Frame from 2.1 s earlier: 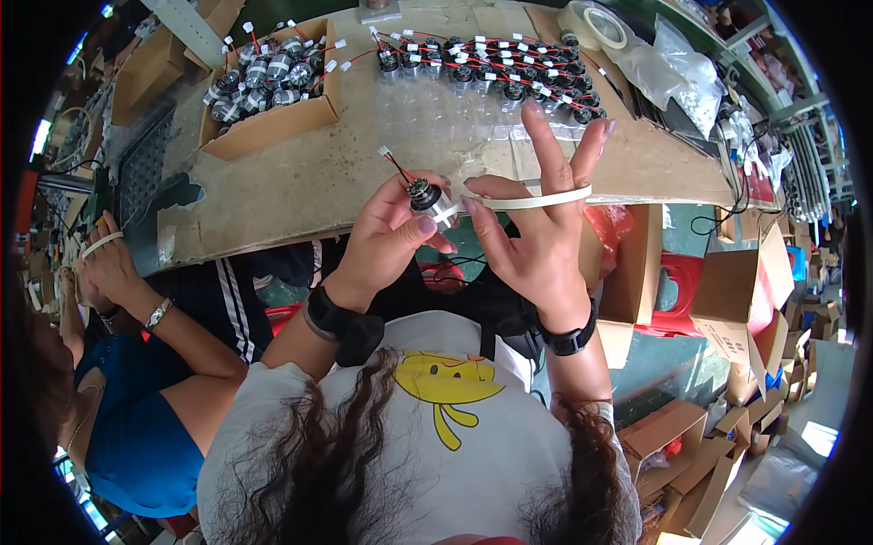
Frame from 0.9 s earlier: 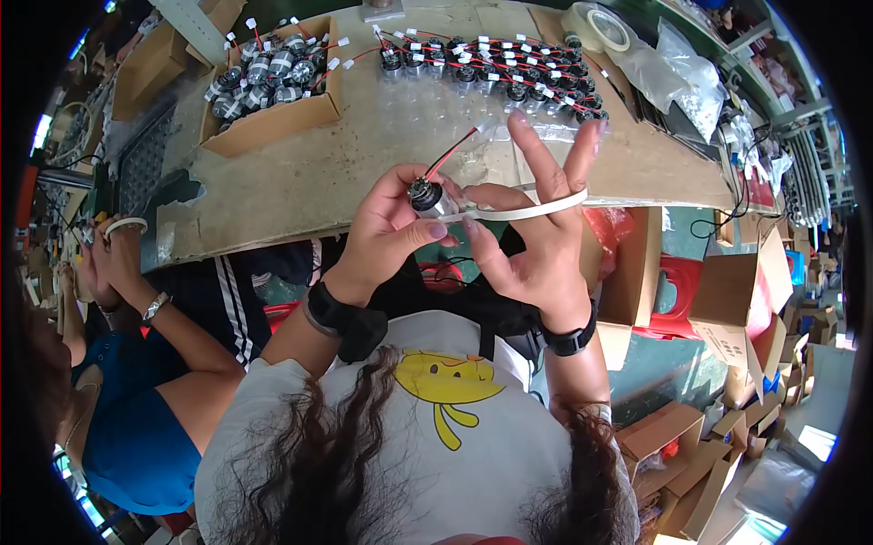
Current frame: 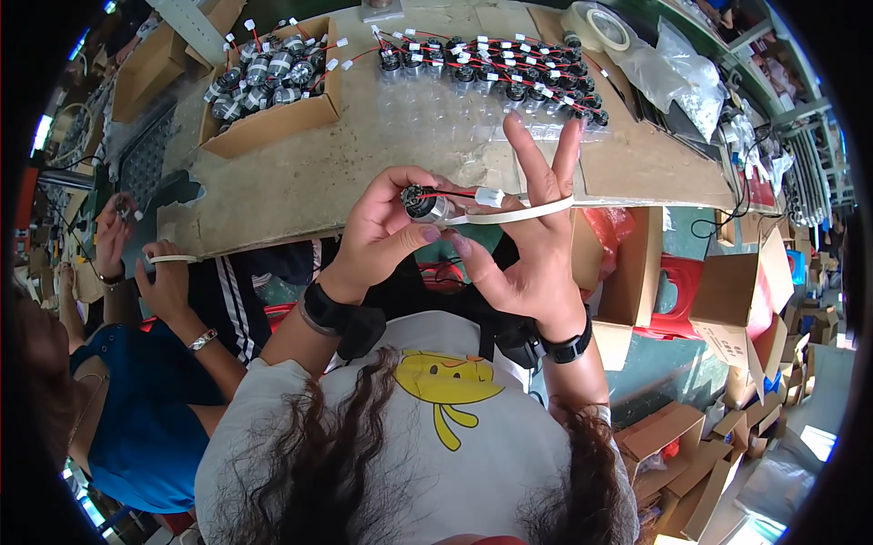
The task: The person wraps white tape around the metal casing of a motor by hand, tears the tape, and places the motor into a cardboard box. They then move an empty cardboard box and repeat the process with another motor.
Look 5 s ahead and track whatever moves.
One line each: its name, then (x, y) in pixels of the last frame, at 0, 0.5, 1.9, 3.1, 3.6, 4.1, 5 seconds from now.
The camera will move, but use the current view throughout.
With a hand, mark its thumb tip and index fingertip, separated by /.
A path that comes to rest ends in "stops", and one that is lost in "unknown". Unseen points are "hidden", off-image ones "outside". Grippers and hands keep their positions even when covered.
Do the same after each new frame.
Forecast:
thin white tape roll: (520, 211) (511, 218) (554, 176) (383, 27) outside outside (602, 26)
small metal motor with red wire: (426, 206) (430, 202) (439, 233) hidden hidden hidden hidden
cardboard box full of motors: (270, 86) (270, 86) (270, 86) (265, 85) (282, 37) outside outside
left hand: (435, 235)/(432, 181) (430, 223)/(440, 175) (441, 236)/(447, 196) (255, 116)/(276, 123) (274, 72)/(286, 70) (311, 2)/(311, 2) (434, 11)/(420, 19)
right hand: (462, 233)/(463, 214) (451, 227)/(451, 203) (516, 173)/(513, 166) (347, 43)/(362, 36) (339, 9)/outside outside (563, 22)/(578, 13)

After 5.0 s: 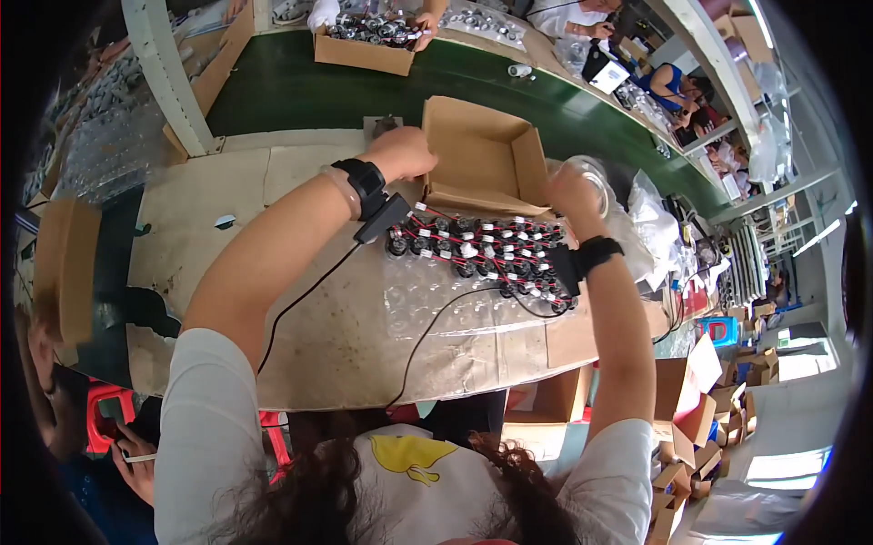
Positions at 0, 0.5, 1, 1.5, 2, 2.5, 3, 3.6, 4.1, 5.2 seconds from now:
thin white tape roll: (584, 184) (551, 217) (394, 238) (460, 340) (491, 356) (511, 379) (591, 333) (584, 296) (564, 337) (528, 299)
empty shallow cardboard box: (483, 158) (373, 158) (257, 253) (251, 265) (273, 175) stops
small metal motor with red wire: hidden hidden hidden hidden hidden (562, 294) (562, 294) (559, 289) (511, 348) (449, 336)
left hand: (435, 158)/(417, 160) (264, 189)/(246, 152) (212, 262)/(199, 249) (286, 277)/(271, 256) (325, 256)/(292, 215) (360, 351)/(344, 325) (471, 370)/(473, 348) (450, 378)/(453, 357) (488, 378)/(486, 330) (463, 309)/(464, 299)
right hand: (549, 176)/(565, 166) (492, 218)/(512, 209) (344, 259)/(370, 243) (411, 355)/(428, 342) (449, 365)/(465, 359) (469, 394)/(482, 381) (554, 328)/(568, 317) (544, 291)/(569, 289) (522, 337)/(545, 326) (479, 304)/(505, 295)

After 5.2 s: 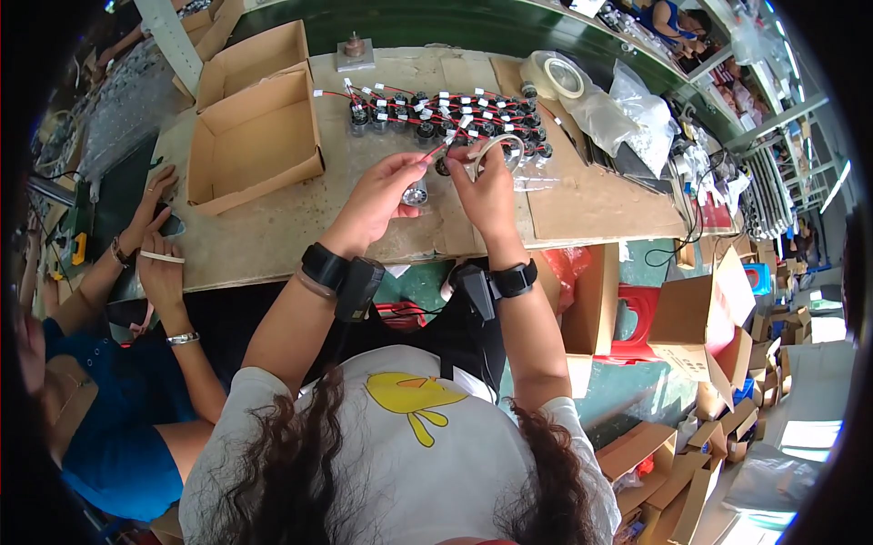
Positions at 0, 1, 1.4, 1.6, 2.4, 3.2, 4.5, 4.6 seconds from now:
thin white tape roll: (496, 157) (507, 175) (490, 191) (484, 191) (473, 199) (471, 211) (473, 203) (471, 203)
small metal motor with red wire: (415, 193) (400, 176) (424, 183) (423, 187) (411, 204) (399, 224) (415, 231) (414, 231)
left hand: (424, 163)/(430, 161) (396, 139)/(402, 153) (398, 172)/(407, 161) (405, 190)/(416, 173) (410, 214)/(414, 186) (420, 219)/(426, 221) (409, 236)/(418, 205) (410, 237)/(418, 206)
right hand: (445, 164)/(471, 154) (449, 176)/(481, 168) (422, 201)/(450, 190) (421, 204)/(448, 189) (444, 213)/(438, 199) (442, 223)/(434, 208) (447, 226)/(440, 215) (446, 226)/(439, 216)

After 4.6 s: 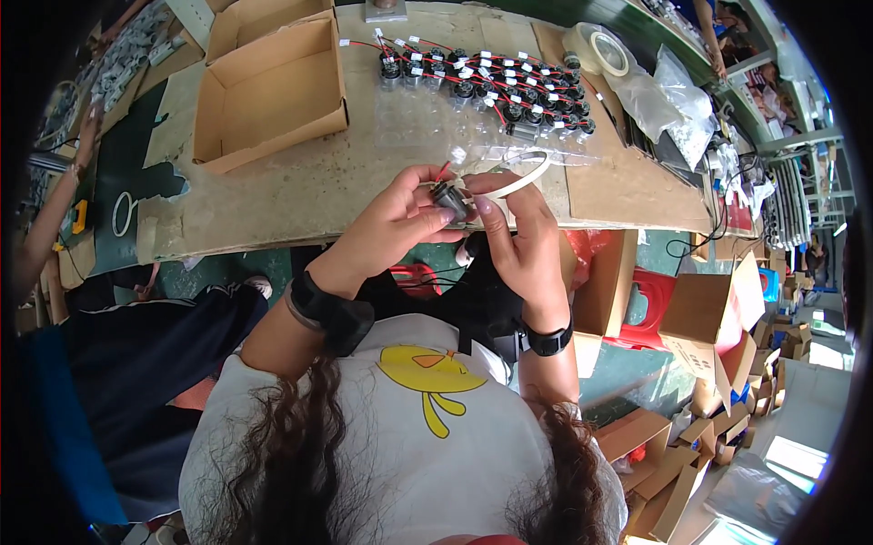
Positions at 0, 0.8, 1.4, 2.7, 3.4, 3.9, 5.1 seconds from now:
small metal motor with red wire: (449, 200) (447, 197) (444, 198) (444, 212) (452, 219) (442, 195) (435, 200)
left hand: (442, 206)/(452, 172) (448, 212)/(450, 173) (443, 215)/(448, 176) (437, 219)/(444, 191) (440, 227)/(452, 194) (438, 206)/(441, 172) (429, 209)/(436, 176)
right hand: (485, 198)/(478, 185) (474, 199)/(472, 185) (468, 207)/(469, 190) (480, 196)/(474, 184) (474, 199)/(467, 190) (474, 186)/(472, 181) (467, 188)/(463, 182)

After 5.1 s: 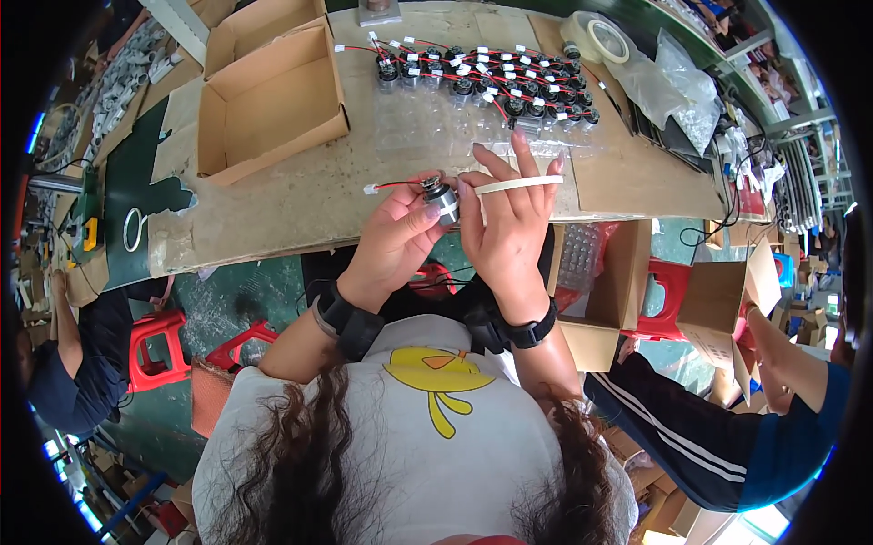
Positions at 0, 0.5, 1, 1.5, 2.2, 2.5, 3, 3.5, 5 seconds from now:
thin white tape roll: (518, 184) (524, 177) (500, 172) (498, 178) (499, 183) (499, 176) (510, 181) (509, 182) (501, 168)
small metal motor with red wire: (439, 199) (434, 197) (426, 192) (425, 195) (426, 190) (430, 186) (433, 186) (435, 186) (429, 179)
left hand: (434, 208)/(439, 175) (430, 210)/(430, 176) (425, 203)/(423, 174) (434, 209)/(429, 175) (429, 207)/(426, 169) (425, 200)/(427, 161) (427, 200)/(432, 159) (433, 197)/(437, 162) (421, 191)/(429, 157)
right hand: (470, 185)/(467, 180) (476, 177)/(469, 174) (462, 182)/(458, 176) (454, 180)/(455, 174) (453, 186)/(449, 174) (458, 189)/(453, 176) stops

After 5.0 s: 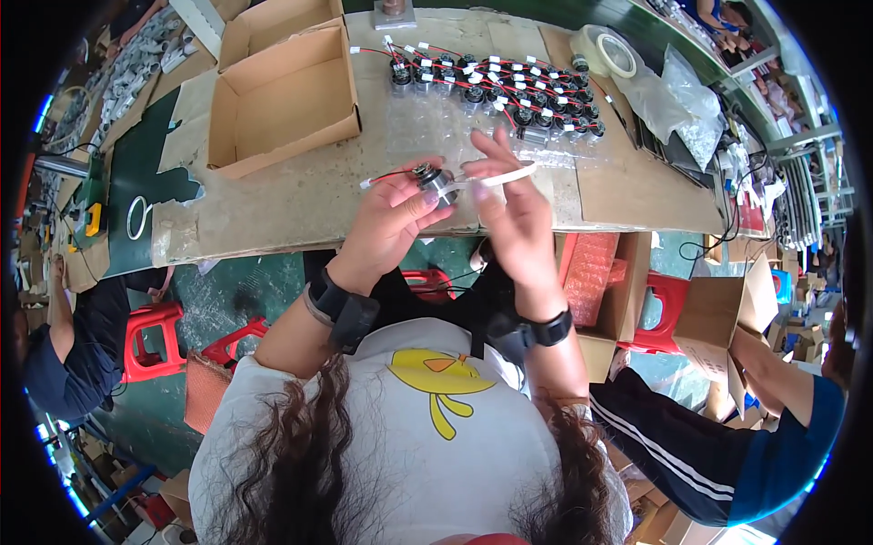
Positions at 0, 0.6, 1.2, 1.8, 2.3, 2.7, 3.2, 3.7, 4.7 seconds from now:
thin white tape roll: (507, 176) (511, 183) (515, 183) (517, 180) (515, 199) (513, 187) (506, 191) (567, 164) (573, 235)
small metal motor with red wire: (436, 184) (434, 185) (441, 188) (441, 193) (433, 194) (436, 197) (431, 196) (388, 170) (256, 114)
left hand: (428, 195)/(438, 162) (432, 201)/(441, 167) (435, 203)/(442, 167) (435, 207)/(439, 168) (439, 215)/(436, 168) (437, 216)/(435, 171) (439, 216)/(435, 175) (411, 195)/(409, 148) (503, 132)/(520, 111)
right hand: (463, 197)/(467, 181) (468, 183)/(471, 177) (470, 189)/(473, 175) (477, 189)/(479, 175) (469, 213)/(465, 192) (471, 208)/(466, 188) (463, 212)/(461, 201) (525, 166)/(527, 159) (549, 245)/(560, 238)

